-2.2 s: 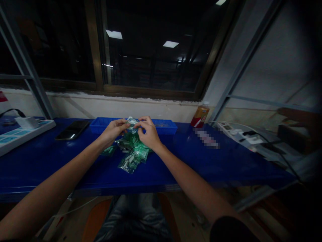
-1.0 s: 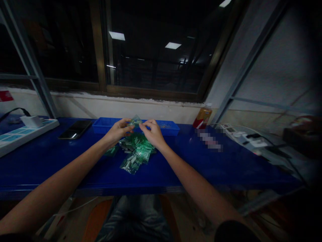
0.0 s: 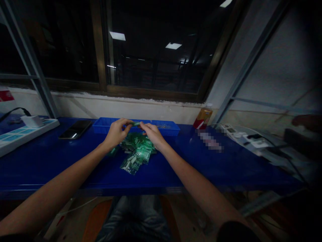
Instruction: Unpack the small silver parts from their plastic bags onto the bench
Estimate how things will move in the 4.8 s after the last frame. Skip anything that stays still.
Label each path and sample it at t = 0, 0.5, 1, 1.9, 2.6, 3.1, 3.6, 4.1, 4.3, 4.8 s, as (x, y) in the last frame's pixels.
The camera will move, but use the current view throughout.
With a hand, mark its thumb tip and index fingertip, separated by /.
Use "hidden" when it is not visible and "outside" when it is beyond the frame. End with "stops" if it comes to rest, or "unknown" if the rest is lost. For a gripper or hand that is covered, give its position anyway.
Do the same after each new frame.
small green plastic bag of parts: (136, 124) (132, 126) (111, 111) hidden hidden hidden hidden hidden hidden hidden
small green plastic bag of parts: hidden hidden hidden (132, 124) (137, 128) (135, 125) (133, 126) (138, 129) (138, 128) (134, 125)
left hand: (133, 126)/(135, 125) (132, 120)/(133, 121) (108, 111)/(110, 111) (128, 123)/(128, 124) (135, 128)/(135, 126) (134, 125)/(130, 124) (133, 125)/(131, 127) (132, 129)/(136, 130) (133, 129)/(137, 128) (134, 126)/(133, 125)
right hand: (140, 123)/(137, 127) (140, 128)/(134, 126) (143, 125)/(140, 124) (139, 130)/(138, 126) (139, 128)/(140, 132) (138, 128)/(138, 131) (142, 128)/(136, 128) (140, 125)/(140, 128) (142, 126)/(141, 126) (143, 130)/(137, 129)

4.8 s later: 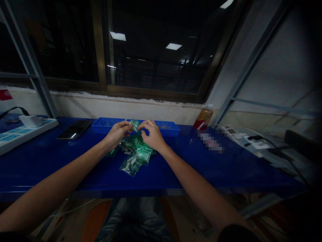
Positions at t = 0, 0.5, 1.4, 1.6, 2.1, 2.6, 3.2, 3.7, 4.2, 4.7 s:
small green plastic bag of parts: (134, 125) (140, 126) (141, 128) (133, 128) (136, 126) (139, 128) (135, 123) (142, 126) (137, 124) (138, 128)
left hand: (134, 126)/(133, 126) (137, 131)/(139, 130) (139, 133)/(140, 131) (129, 121)/(135, 132) (134, 128)/(134, 129) (134, 130)/(135, 131) (132, 124)/(131, 125) (135, 126)/(137, 128) (134, 127)/(133, 124) (132, 127)/(135, 127)
right hand: (143, 131)/(137, 130) (142, 125)/(141, 126) (144, 125)/(141, 126) (139, 129)/(135, 130) (142, 124)/(140, 129) (144, 125)/(144, 126) (142, 129)/(138, 127) (144, 125)/(144, 124) (141, 131)/(138, 129) (141, 126)/(141, 127)

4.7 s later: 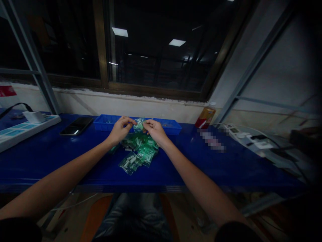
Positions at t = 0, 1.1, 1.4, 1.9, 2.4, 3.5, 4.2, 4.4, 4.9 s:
left hand: (133, 124)/(136, 124) (139, 127)/(140, 127) (135, 120)/(135, 126) (111, 110)/(106, 105) (136, 137)/(134, 138) (133, 127)/(132, 128) (132, 126)/(133, 126) (133, 125)/(134, 123) (135, 122)/(135, 130)
right hand: (142, 123)/(142, 125) (144, 122)/(143, 122) (145, 126)/(138, 125) (145, 126)/(142, 126) (142, 132)/(140, 132) (143, 125)/(146, 125) (143, 124)/(148, 123) (143, 126)/(147, 126) (146, 125)/(146, 128)

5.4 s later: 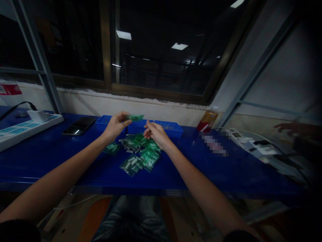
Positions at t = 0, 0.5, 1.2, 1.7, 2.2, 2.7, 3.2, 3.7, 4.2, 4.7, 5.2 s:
small green plastic bag of parts: (135, 118) (140, 128) (140, 123) (137, 125) (138, 125) (137, 129) (139, 124) (144, 125) (138, 131) (141, 125) (136, 126)
left hand: (132, 121)/(131, 118) (131, 125)/(137, 125) (130, 115)/(132, 120) (135, 125)/(135, 118) (138, 127)/(135, 119) (135, 126)/(136, 121) (134, 123)/(135, 121) (131, 126)/(135, 127) (136, 125)/(134, 129) (136, 127)/(140, 125) (136, 121)/(136, 127)
right hand: (147, 120)/(146, 128) (142, 126)/(144, 130) (143, 129)/(146, 130) (144, 128)/(148, 128) (142, 126)/(148, 128) (144, 131)/(144, 133) (149, 119)/(142, 131) (144, 125)/(149, 126) (143, 133)/(145, 135) (146, 120)/(141, 128) (146, 129)/(136, 127)

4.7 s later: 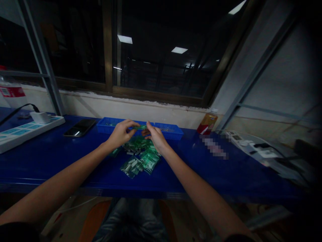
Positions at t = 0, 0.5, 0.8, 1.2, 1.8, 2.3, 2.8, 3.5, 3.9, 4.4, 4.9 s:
small green plastic bag of parts: (141, 128) (137, 128) (117, 110) hidden hidden hidden hidden hidden hidden hidden hidden
small green plastic bag of parts: hidden hidden hidden hidden hidden hidden hidden hidden hidden (129, 119) (132, 125)
left hand: (137, 129)/(141, 127) (136, 123)/(137, 129) (115, 112)/(115, 111) (118, 122)/(116, 114) (137, 139)/(136, 137) (128, 140)/(129, 143) (127, 136)/(126, 138) (125, 136)/(123, 141) (125, 140)/(123, 142) (124, 120)/(123, 119) (128, 122)/(131, 128)
right hand: (146, 123)/(142, 130) (146, 131)/(136, 130) (147, 129)/(141, 128) (147, 130)/(143, 129) (141, 141)/(142, 139) (141, 142)/(142, 137) (144, 142)/(142, 137) (143, 142)/(142, 138) (143, 142)/(142, 137) (139, 116)/(135, 125) (136, 126)/(134, 124)

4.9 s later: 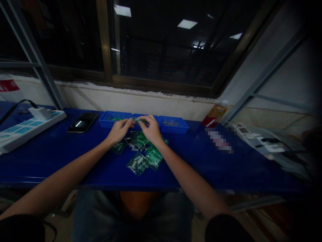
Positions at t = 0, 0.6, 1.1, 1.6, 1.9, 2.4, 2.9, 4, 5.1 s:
small green plastic bag of parts: (136, 120) (137, 120) (134, 123) (140, 121) (132, 122) (138, 121) (131, 125) (132, 118) (119, 119)
left hand: (133, 119)/(135, 124) (132, 122)/(134, 121) (132, 120)/(132, 122) (137, 126)/(138, 125) (128, 115)/(132, 125) (135, 126)/(136, 124) (131, 119)/(131, 124) (131, 119)/(131, 119) (115, 113)/(117, 109)
right hand: (140, 121)/(138, 119) (140, 116)/(136, 123) (142, 125)/(131, 120) (140, 120)/(138, 122) (141, 124)/(132, 121) (140, 117)/(137, 124) (140, 127)/(130, 122) (135, 122)/(135, 123) (142, 123)/(138, 122)

